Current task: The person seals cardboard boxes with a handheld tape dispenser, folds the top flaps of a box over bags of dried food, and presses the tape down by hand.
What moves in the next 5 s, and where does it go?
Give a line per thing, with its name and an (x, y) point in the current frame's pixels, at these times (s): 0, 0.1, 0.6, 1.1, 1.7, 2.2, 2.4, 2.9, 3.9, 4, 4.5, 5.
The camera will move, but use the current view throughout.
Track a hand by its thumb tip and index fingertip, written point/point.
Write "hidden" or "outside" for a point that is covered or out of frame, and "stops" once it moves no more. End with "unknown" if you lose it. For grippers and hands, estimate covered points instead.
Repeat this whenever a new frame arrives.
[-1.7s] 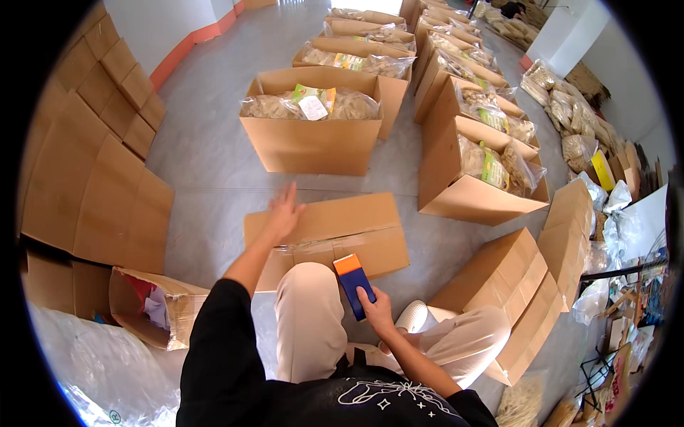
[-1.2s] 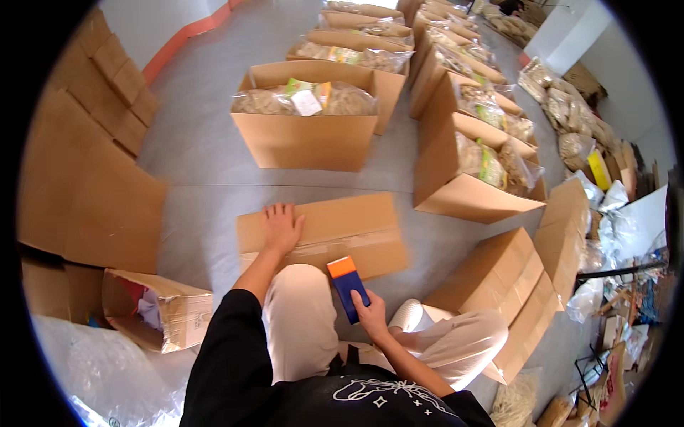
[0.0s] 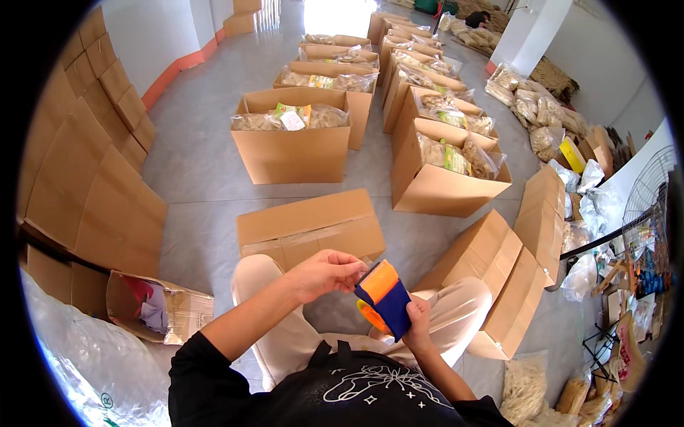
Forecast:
blue and orange tape dispenser: (384, 299) (384, 301) (363, 298) (362, 267) (354, 294) (353, 293) (353, 295) (353, 293) (350, 310) (349, 306) (350, 284) (354, 271)
taped cardboard box: (311, 233) (311, 233) (311, 233) (311, 233) (311, 233) (311, 233) (314, 237) (313, 243) (313, 243) (311, 242) (313, 225) (312, 212)
left hand: (360, 263)/(364, 272) (356, 263)/(362, 273) (317, 182)/(315, 182) (328, 175)/(323, 175) (340, 207)/(335, 212) (346, 182)/(348, 183) (343, 211)/(337, 215) (359, 202)/(361, 195) (312, 256)/(329, 215) (309, 257)/(326, 216) (308, 261)/(318, 214) (311, 236)/(311, 198)
right hand: (411, 302)/(389, 305) (405, 307)/(392, 307) (371, 314)/(372, 312) (368, 279)/(370, 280) (356, 305)/(358, 304) (356, 302)/(359, 301) (356, 304)/(358, 302) (356, 300)/(357, 296) (353, 315)/(352, 320) (353, 310)/(354, 315) (351, 283)/(350, 293) (356, 272)/(356, 276)

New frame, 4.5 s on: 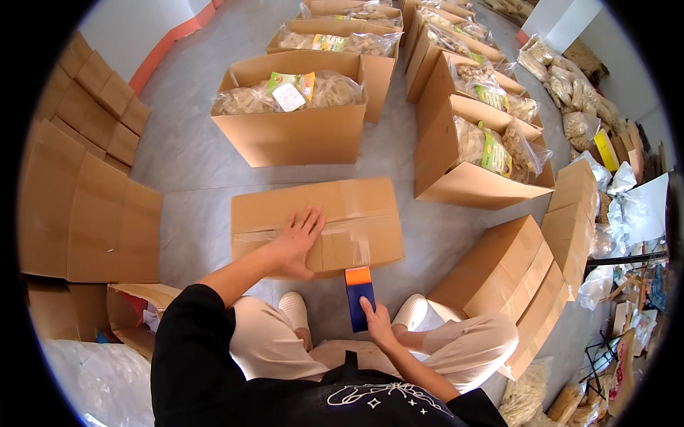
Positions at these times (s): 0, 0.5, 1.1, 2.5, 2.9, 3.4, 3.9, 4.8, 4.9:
blue and orange tape dispenser: (360, 297) (366, 278) (366, 280) (391, 309) (390, 341) (383, 255) (395, 245) (359, 293) (366, 307)
taped cardboard box: (317, 228) (317, 211) (316, 214) (333, 227) (341, 272) (334, 225) (324, 184) (323, 187) (329, 192)
left hand: (312, 272)/(323, 216) (315, 242)/(315, 195) (297, 189)/(286, 175) (327, 205)/(324, 176) (334, 264)/(338, 224) (334, 201)/(325, 181) (304, 169)/(301, 144) (313, 163)/(290, 154) (318, 163)/(293, 167)
right hand: (362, 298)/(360, 304) (368, 281)/(368, 282) (368, 281)/(367, 288) (392, 310)/(392, 316) (389, 333)/(390, 341) (385, 253)/(381, 266) (399, 253)/(399, 259) (361, 289)/(361, 303) (372, 305)/(367, 315)

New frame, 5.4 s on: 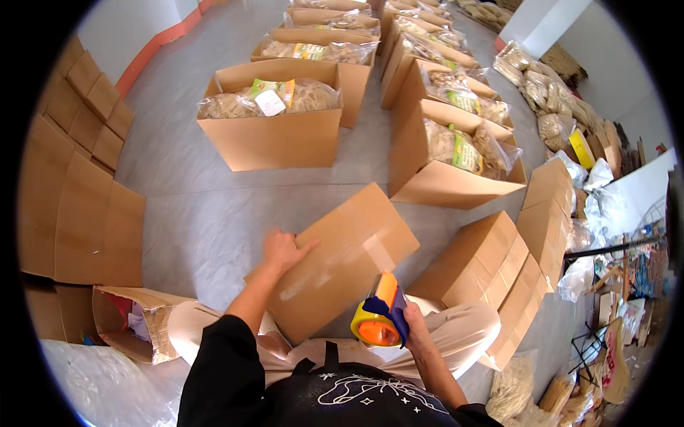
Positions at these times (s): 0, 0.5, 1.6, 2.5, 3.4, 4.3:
blue and orange tape dispenser: (383, 314) (381, 340) (366, 347) (337, 310) (386, 313) (294, 248)
taped cardboard box: (332, 262) (342, 280) (342, 280) (324, 255) (336, 252) (290, 229)
left hand: (317, 243)/(292, 244) (343, 307)/(347, 308) (288, 227)/(283, 228) (285, 218)/(279, 210) (275, 251)/(275, 259) (253, 220)/(252, 228)
right hand: (409, 306)/(386, 313) (390, 347)/(385, 343) (372, 360)/(374, 356) (338, 315)/(339, 315) (375, 320)/(382, 321) (292, 251)/(303, 258)

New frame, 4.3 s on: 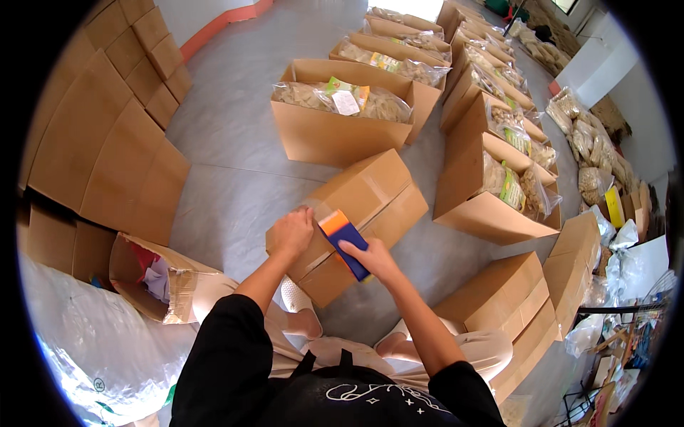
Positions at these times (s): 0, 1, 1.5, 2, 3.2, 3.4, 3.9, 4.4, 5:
blue and orange tape dispenser: (345, 243) (357, 267) (351, 260) (360, 263) (400, 314) (374, 292) (339, 298) (442, 237) (452, 228)
taped cardboard box: (349, 224) (344, 213) (337, 209) (338, 211) (343, 209) (341, 207) (335, 204) (341, 203) (348, 205)
left hand: (310, 208)/(306, 215) (307, 196)/(300, 194) (311, 251)/(296, 196) (314, 247)/(309, 202) (304, 243)/(304, 195) (304, 245)/(303, 197) (305, 245)/(304, 197) (359, 210)/(355, 177) (365, 227)/(362, 190)
right hand: (345, 245)/(351, 256) (355, 271)/(362, 276) (349, 264)/(355, 270) (356, 265)/(364, 272) (391, 315)/(408, 321) (363, 290)/(380, 295) (330, 295)/(347, 304) (438, 247)/(434, 250) (453, 230)/(445, 238)

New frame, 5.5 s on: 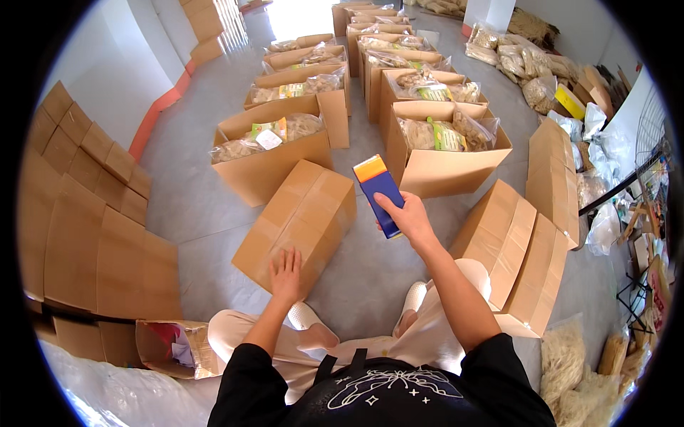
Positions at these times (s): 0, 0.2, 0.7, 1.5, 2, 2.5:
blue and orange tape dispenser: (381, 195) (396, 194) (404, 197) (389, 204) (366, 200) (376, 200)
taped cardboard box: (296, 228) (295, 230) (280, 224) (298, 229) (268, 238) (220, 250)
left hand: (298, 283)/(296, 252) (286, 278)/(287, 249) (249, 262)/(252, 246) (355, 225)/(356, 207) (325, 260)/(325, 254) (255, 289)/(252, 285)
right hand: (377, 196)/(381, 206) (391, 191)/(392, 203) (406, 198)/(406, 210) (376, 208)/(386, 207) (363, 204)/(371, 208) (370, 203)/(376, 207)

